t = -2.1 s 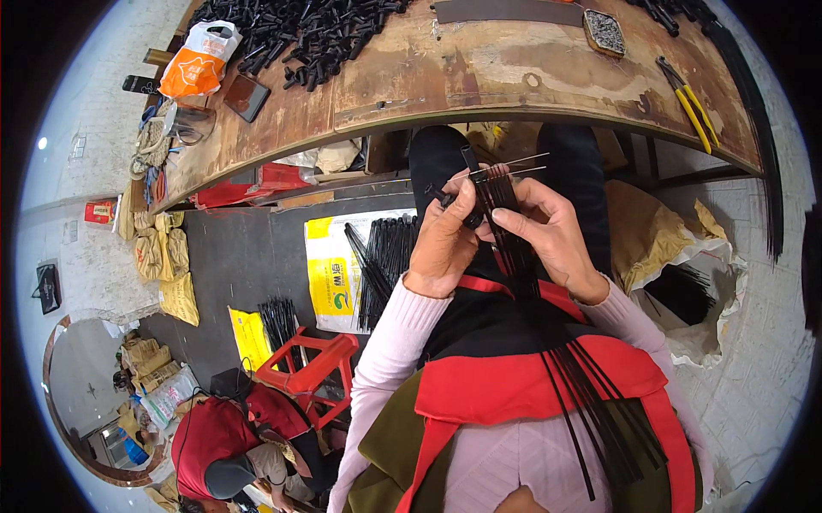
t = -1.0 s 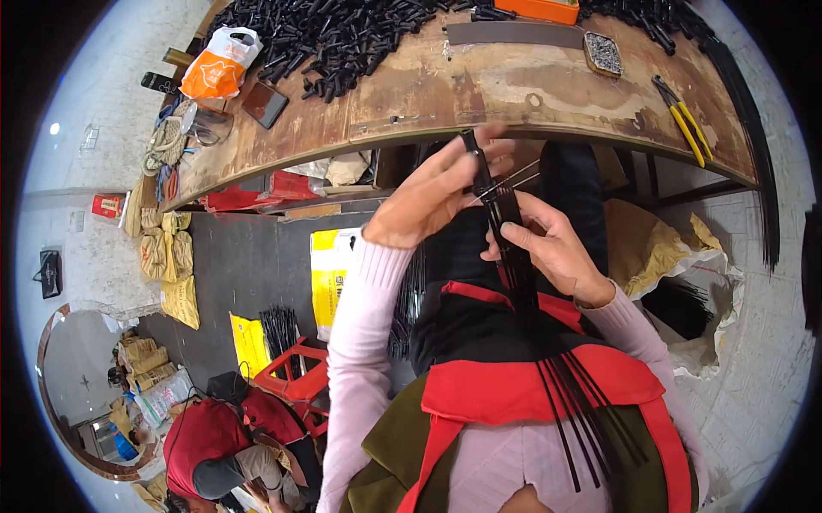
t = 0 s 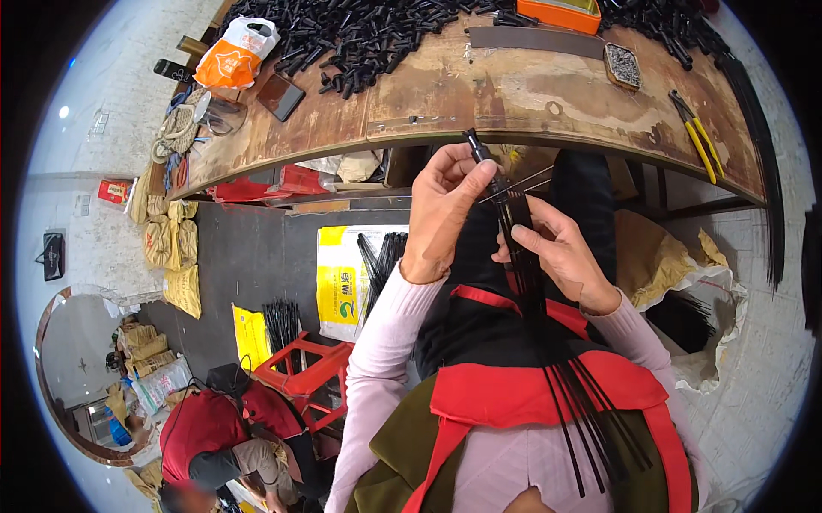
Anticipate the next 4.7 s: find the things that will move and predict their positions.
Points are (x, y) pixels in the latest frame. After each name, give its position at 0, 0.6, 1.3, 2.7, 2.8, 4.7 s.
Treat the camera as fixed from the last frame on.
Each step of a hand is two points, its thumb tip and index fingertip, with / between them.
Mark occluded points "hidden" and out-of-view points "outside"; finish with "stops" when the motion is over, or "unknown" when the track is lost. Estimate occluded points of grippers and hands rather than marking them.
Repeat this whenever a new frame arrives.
bundle of black umbrella ribs: (532, 305) (532, 305) (533, 304) (530, 304) (530, 304) (480, 224)
black plastic umbrella runner: (485, 162) (488, 155) (480, 164) (479, 170) (479, 169) (441, 140)
left hand: (488, 168)/(480, 146) (486, 163)/(482, 143) (479, 176)/(461, 155) (481, 200)/(475, 151) (480, 200)/(477, 153) (452, 175)/(455, 146)
right hand: (515, 229)/(499, 203) (515, 224)/(499, 205) (512, 224)/(497, 205) (509, 228)/(489, 211) (509, 229)/(489, 213) (491, 204)/(490, 194)

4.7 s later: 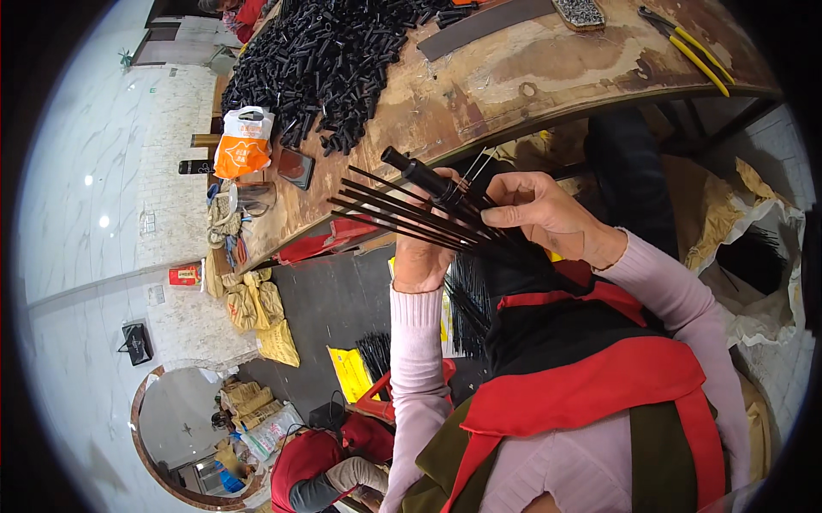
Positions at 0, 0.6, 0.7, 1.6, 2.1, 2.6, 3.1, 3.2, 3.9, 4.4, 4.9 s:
bundle of black umbrella ribs: (485, 241) (485, 261) (481, 238) (477, 239) (482, 248) (489, 245) (490, 250) (492, 254) (479, 250) (491, 254) (484, 243)
black plastic umbrella runner: (421, 176) (411, 185) (423, 155) (437, 163) (436, 176) (444, 175) (442, 176) (451, 182) (433, 184) (445, 191) (432, 193)
left hand: (440, 206)/(443, 171) (439, 197)/(444, 161) (441, 177)/(451, 159) (478, 203)/(465, 181) (486, 203)/(467, 191) (493, 198)/(479, 180) (496, 204)/(486, 186) (501, 208)/(490, 190) (482, 210)/(487, 199) (493, 215)/(496, 205) (483, 212)/(495, 201)
right hand: (489, 219)/(487, 208) (483, 229)/(472, 217) (486, 219)/(479, 203) (492, 212)/(492, 193) (493, 220)/(490, 197) (500, 211)/(497, 197) (503, 215)/(503, 201) (506, 219)/(507, 203) (495, 212)/(477, 204) (502, 220)/(476, 211) (579, 173)/(572, 155)

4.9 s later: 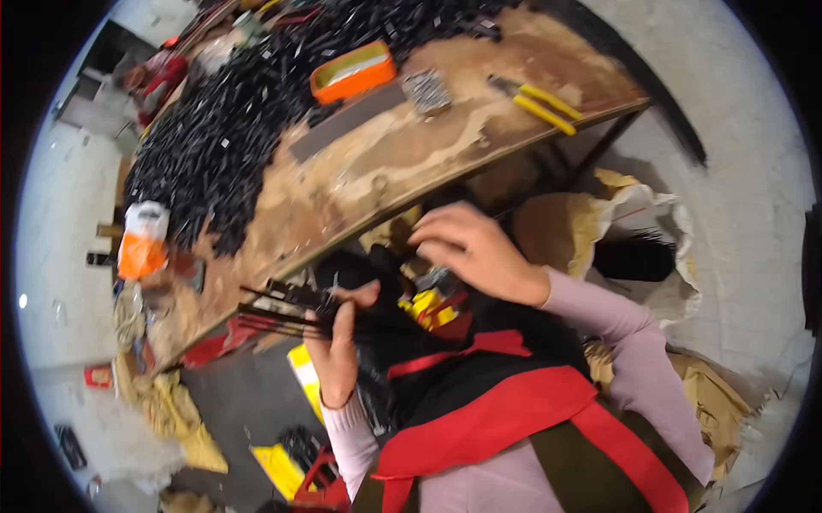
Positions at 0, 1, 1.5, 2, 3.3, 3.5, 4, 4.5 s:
bundle of black umbrella ribs: (353, 331) (377, 329) (395, 356) (393, 338) (387, 331) (387, 332) (389, 329) (398, 323)
black plastic umbrella runner: (302, 296) (343, 289) (385, 319) (376, 292) (363, 275) (369, 277) (373, 276) (375, 261)
yellow-handled pincers: (537, 101) (431, 297) (474, 336) (467, 327) (447, 304) (450, 307) (456, 302) (464, 291)
left hand: (348, 305)/(356, 293) (383, 314)/(390, 280) (420, 350)/(419, 290) (410, 326)/(422, 283) (396, 307)/(405, 290) (400, 309)/(408, 300) (402, 308)/(413, 304) (411, 297)/(419, 294)
right hand: (427, 251)/(418, 237) (442, 307)/(421, 288) (485, 367)/(459, 329) (488, 350)/(478, 321) (458, 308)/(474, 317) (454, 311)/(488, 325) (458, 311)/(496, 323) (462, 300)/(508, 292)

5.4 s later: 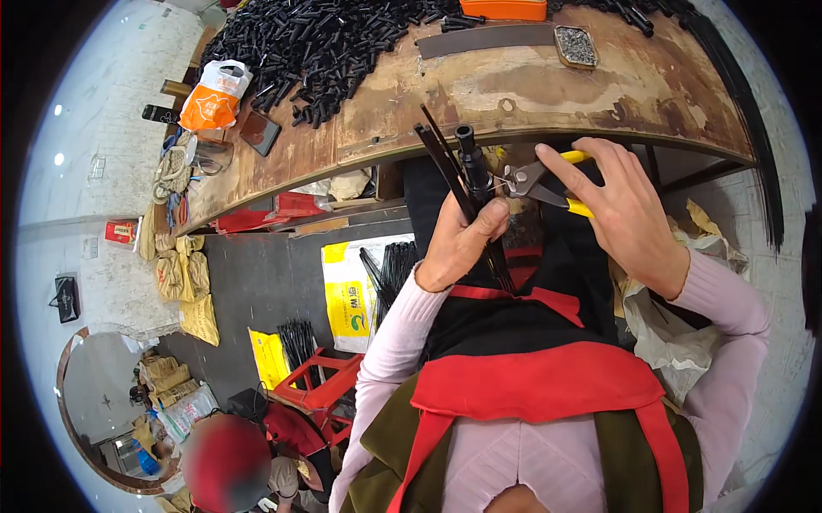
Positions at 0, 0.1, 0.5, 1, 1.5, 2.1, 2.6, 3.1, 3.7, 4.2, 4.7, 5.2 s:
bundle of black umbrella ribs: (478, 228) (479, 228) (479, 231) (480, 240) (476, 228) (472, 220) (469, 225) (471, 231) (470, 243) (467, 249) (462, 290) (491, 184)
black plastic umbrella runner: (474, 162) (476, 161) (475, 166) (487, 186) (481, 163) (482, 159) (480, 165) (475, 170) (479, 196) (466, 201) (480, 279) (489, 142)
yellow-handled pincers: (565, 182) (567, 186) (574, 197) (579, 233) (572, 213) (561, 220) (565, 213) (566, 206) (560, 245) (550, 251) (571, 296) (579, 60)
left hand: (501, 201)/(500, 200) (505, 201)/(503, 203) (503, 204)/(503, 207) (511, 224)/(511, 226) (498, 204)/(499, 204) (505, 197)/(513, 163) (512, 208)/(501, 173) (511, 213)/(515, 179) (504, 245)/(506, 220) (493, 254)/(495, 227) (510, 293)/(499, 261) (516, 168)/(519, 161)
right hand: (593, 191)/(548, 149) (589, 197)/(549, 153) (590, 205)/(554, 163) (595, 284)/(577, 226) (586, 250)/(566, 202) (583, 263)/(563, 233) (576, 267)/(566, 223) (585, 225)/(572, 193) (558, 275)/(568, 287) (548, 261)/(552, 292) (563, 301)/(595, 324) (601, 65)/(594, 55)

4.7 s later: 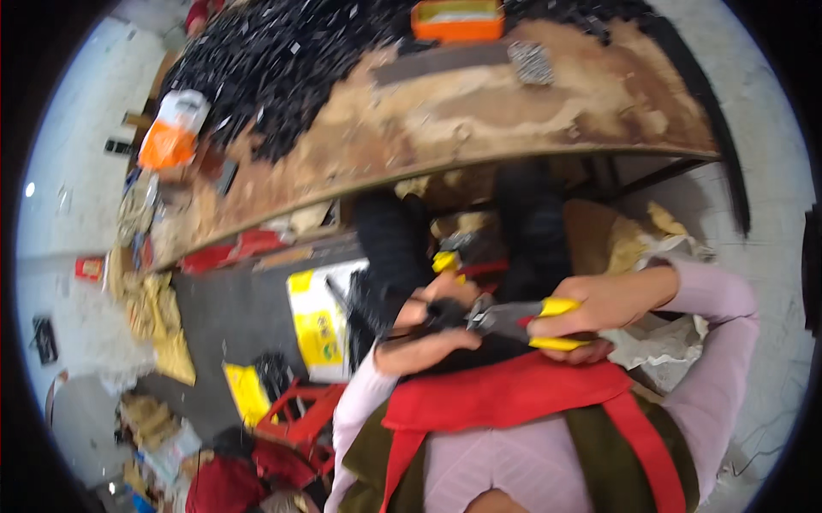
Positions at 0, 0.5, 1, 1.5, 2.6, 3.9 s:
bundle of black umbrella ribs: (430, 327) (450, 219) (448, 241) (423, 264) (415, 281) (415, 280)
black plastic umbrella runner: (447, 314) (446, 175) (448, 195) (420, 220) (419, 230) (421, 237)
yellow-handled pincers: (537, 323) (534, 72) (561, 31) (537, 130) (478, 251) (507, 286)
left hand: (477, 325)/(463, 295) (474, 201)/(477, 191) (477, 223)/(483, 210) (447, 248)/(454, 218) (415, 263)/(452, 206) (400, 266)/(458, 249)
right hand: (530, 330)/(563, 346) (557, 81)/(550, 71) (544, 47)/(544, 52) (512, 135)/(501, 136) (450, 252)/(449, 243) (511, 295)/(525, 293)

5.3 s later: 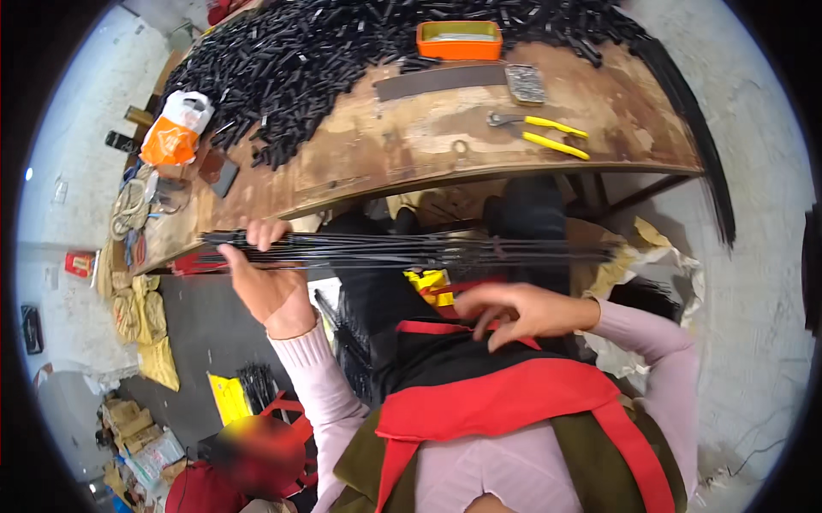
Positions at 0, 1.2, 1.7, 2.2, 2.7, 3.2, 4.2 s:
bundle of black umbrella ribs: (405, 251) (470, 289) (462, 292) (480, 312) (470, 307) (460, 247) (468, 229)
left hand: (212, 246)/(240, 226) (468, 261)/(459, 236) (460, 269)/(451, 261) (478, 303)/(473, 289) (492, 303)/(482, 274) (457, 228)/(453, 214) (484, 195)/(481, 168)
right hand: (493, 350)/(463, 316) (472, 266)/(475, 243) (462, 282)/(491, 257) (501, 322)/(507, 281) (495, 295)/(518, 273) (509, 177)/(499, 156) (502, 71)/(506, 73)

